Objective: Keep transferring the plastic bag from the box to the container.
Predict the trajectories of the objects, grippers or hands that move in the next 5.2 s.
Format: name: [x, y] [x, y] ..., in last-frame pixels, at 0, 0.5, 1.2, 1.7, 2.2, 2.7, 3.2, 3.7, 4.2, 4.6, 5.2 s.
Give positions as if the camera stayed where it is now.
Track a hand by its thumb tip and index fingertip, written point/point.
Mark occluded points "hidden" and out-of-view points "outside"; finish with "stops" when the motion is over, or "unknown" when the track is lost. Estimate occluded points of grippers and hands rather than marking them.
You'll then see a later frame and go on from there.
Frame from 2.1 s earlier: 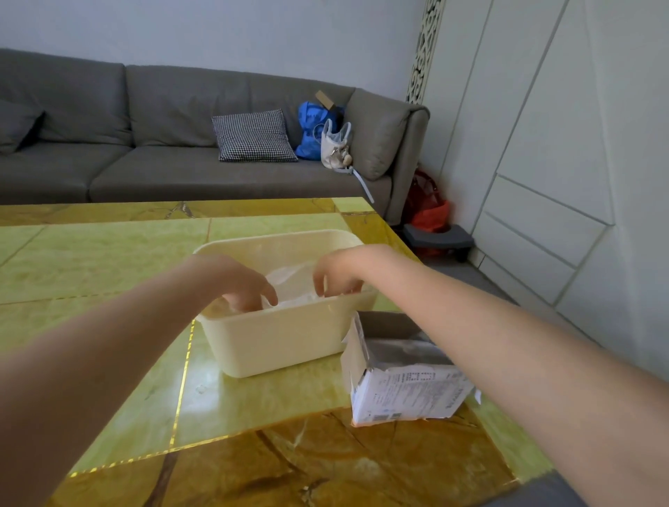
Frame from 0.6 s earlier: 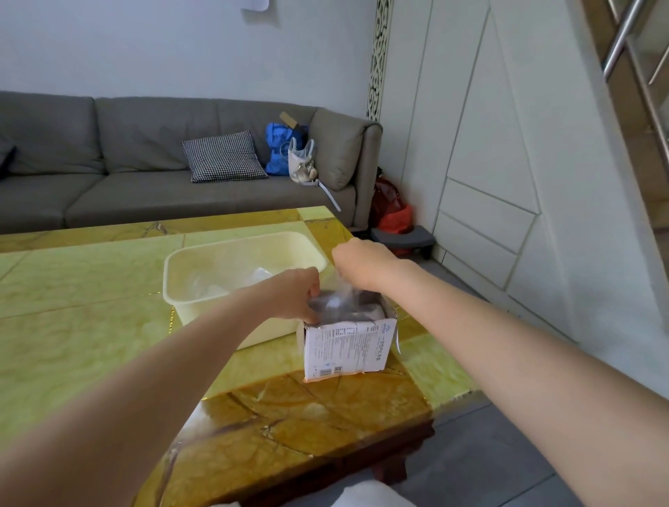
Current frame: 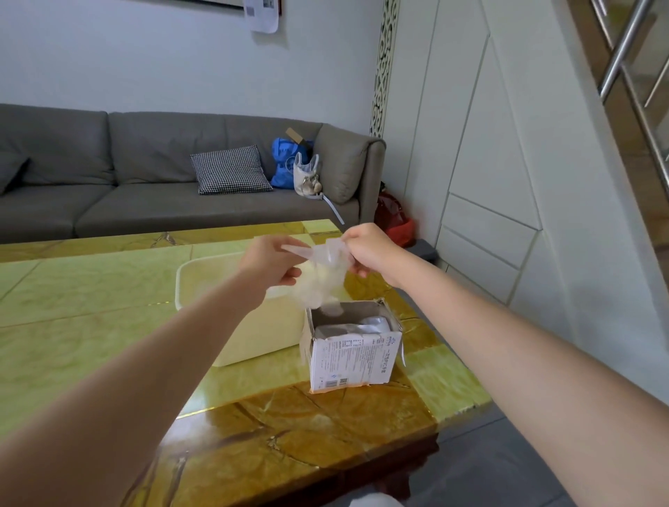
clear plastic glove: [322, 272] [290, 263] [247, 230] [270, 283] [252, 296] [259, 298] hidden hidden hidden hidden hidden
clear plastic glove: hidden hidden hidden hidden hidden hidden hidden hidden [346, 297] [351, 283] [344, 286]
left hand: [300, 253]/[306, 246] [284, 239]/[278, 238] [223, 243]/[224, 218] [242, 306]/[249, 300] [234, 314]/[238, 293] [230, 318]/[245, 313] [270, 263]/[282, 267] [325, 330]/[322, 323] [334, 324]/[328, 282] [313, 263]/[311, 266] [305, 239]/[301, 242]
right hand: [355, 253]/[336, 251] [292, 246]/[298, 242] [298, 237]/[289, 235] [302, 271]/[293, 276] [269, 309]/[258, 286] [292, 298]/[272, 289] [301, 271]/[298, 275] [369, 324]/[365, 322] [355, 258]/[353, 273] [363, 236]/[362, 253] [312, 247]/[324, 248]

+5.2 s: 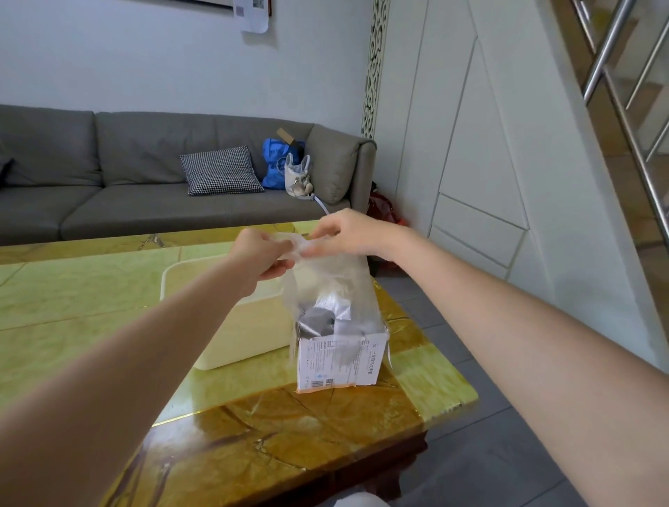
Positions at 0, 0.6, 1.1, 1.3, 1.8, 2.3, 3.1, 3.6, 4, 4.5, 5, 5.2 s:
clear plastic glove: [330, 287] [293, 259] [290, 234] [278, 242] [245, 213] [263, 286] [242, 302] hidden hidden hidden hidden hidden
clear plastic glove: hidden hidden hidden hidden hidden hidden hidden hidden hidden [337, 291] [300, 240] [296, 229]
left hand: [291, 240]/[288, 244] [240, 212]/[240, 214] [262, 207]/[258, 215] [259, 200]/[249, 206] [179, 213]/[172, 220] [236, 313]/[251, 287] [207, 321]/[217, 301] [234, 279]/[249, 274] [303, 324]/[308, 322] [307, 265]/[300, 269] [259, 221]/[259, 226] [255, 229]/[254, 228]
right hand: [297, 248]/[310, 250] [345, 271]/[335, 276] [297, 241]/[323, 203] [281, 206]/[292, 167] [300, 180]/[294, 183] [287, 257]/[279, 263] [283, 302]/[281, 302] [288, 275]/[291, 275] [318, 338]/[319, 338] [299, 230]/[308, 236] [339, 272]/[341, 273] [332, 257]/[345, 254]

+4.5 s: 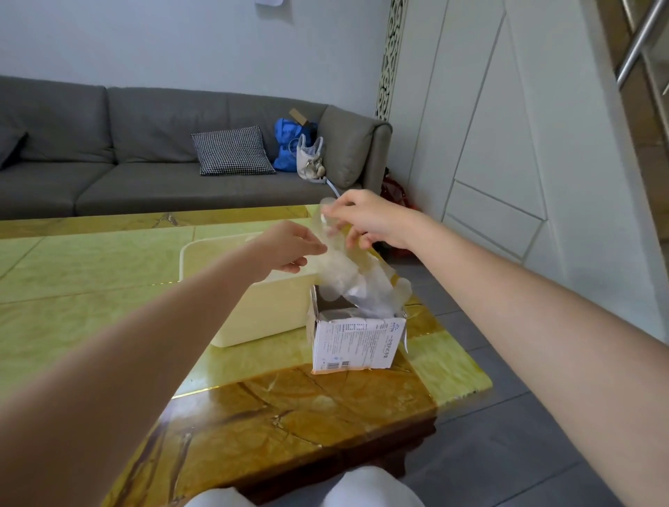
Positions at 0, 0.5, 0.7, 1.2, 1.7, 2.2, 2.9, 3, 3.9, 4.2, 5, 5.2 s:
clear plastic glove: [358, 274] [321, 221] [317, 210] [309, 245] [292, 229] [248, 227] [261, 271] [261, 266] [260, 277] hidden hidden hidden
left hand: [327, 247]/[320, 251] [280, 200]/[280, 206] [276, 208]/[275, 207] [271, 224]/[271, 223] [282, 217]/[264, 194] [193, 180]/[184, 171] [229, 267]/[237, 255] [236, 247]/[239, 248] [235, 257]/[237, 256] [305, 272]/[310, 278] [336, 310]/[339, 278] [330, 317]/[336, 289]
right hand: [321, 211]/[329, 217] [359, 255]/[360, 256] [351, 239]/[366, 237] [343, 226]/[338, 224] [297, 177]/[293, 165] [297, 182]/[291, 179] [296, 247]/[294, 252] [295, 235]/[296, 240] [293, 265]/[288, 261] [345, 295]/[352, 293] [356, 277]/[367, 277] [374, 311]/[374, 304]

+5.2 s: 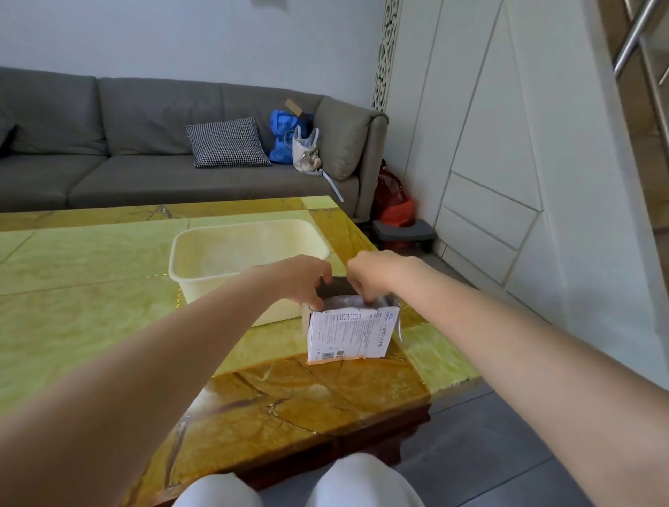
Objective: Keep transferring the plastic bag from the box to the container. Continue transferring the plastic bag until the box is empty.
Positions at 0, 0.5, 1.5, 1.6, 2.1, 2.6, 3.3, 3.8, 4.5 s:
clear plastic glove: [350, 302] [345, 258] [320, 228] [313, 237] [303, 183] [244, 182] [258, 264] [249, 264] [259, 266]
left hand: [324, 307]/[330, 279] [342, 278]/[327, 248] [281, 189]/[278, 192] [296, 187]/[291, 192] [239, 197]/[223, 180] [236, 217]/[227, 208] [227, 247]/[243, 237] [240, 221]/[247, 226] [239, 279]/[257, 276]
right hand: [368, 300]/[368, 294] [345, 218]/[352, 230] [317, 238]/[326, 197] [294, 214]/[295, 175] [343, 162]/[339, 166] [280, 133]/[274, 136] [302, 239]/[289, 235] [266, 256]/[270, 236] [272, 262]/[257, 262]

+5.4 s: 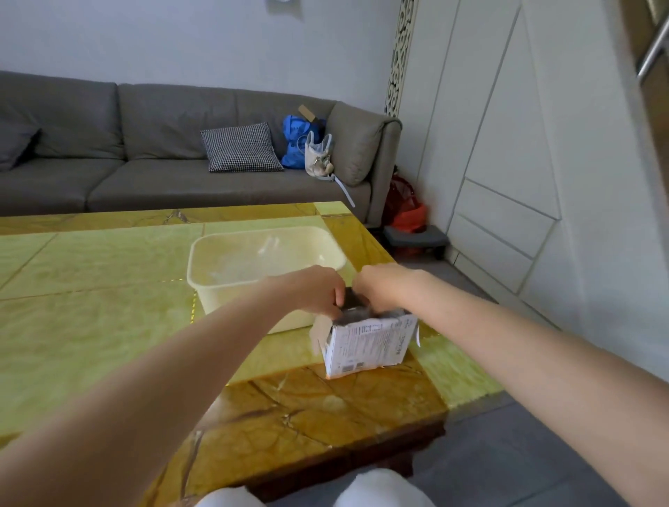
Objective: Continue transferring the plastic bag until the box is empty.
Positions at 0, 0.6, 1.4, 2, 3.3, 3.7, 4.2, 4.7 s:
clear plastic glove: [355, 313] [339, 210] [351, 208] [283, 188] [284, 266] [274, 272] [275, 269] hidden
left hand: [343, 313]/[343, 302] [327, 235]/[318, 223] [246, 216]/[252, 214] [303, 210]/[297, 203] [263, 279]/[263, 277] [254, 287]/[265, 291] [267, 241]/[272, 250] [336, 308]/[338, 305]
right hand: [371, 304]/[373, 305] [370, 200]/[368, 212] [403, 198]/[405, 197] [291, 158]/[275, 159] [313, 257]/[296, 253] [291, 261]/[286, 269] [325, 240]/[322, 252] [375, 298]/[369, 300]

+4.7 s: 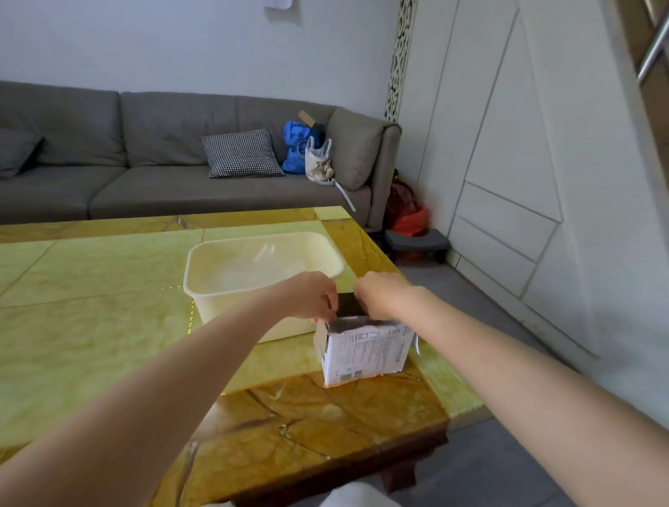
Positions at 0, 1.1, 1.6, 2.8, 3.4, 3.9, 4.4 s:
clear plastic glove: hidden [322, 238] [301, 222] [283, 269] [284, 271] [268, 277] hidden
left hand: [334, 315]/[336, 312] [309, 225]/[306, 230] [290, 196]/[290, 199] [258, 274]/[265, 258] [250, 295]/[264, 298] [235, 296]/[244, 297] [309, 264]/[319, 270]
right hand: [373, 304]/[367, 307] [360, 218]/[355, 240] [317, 219]/[318, 211] [316, 235]/[308, 231] [287, 228]/[286, 218] [304, 289]/[308, 296] [341, 290]/[351, 290]

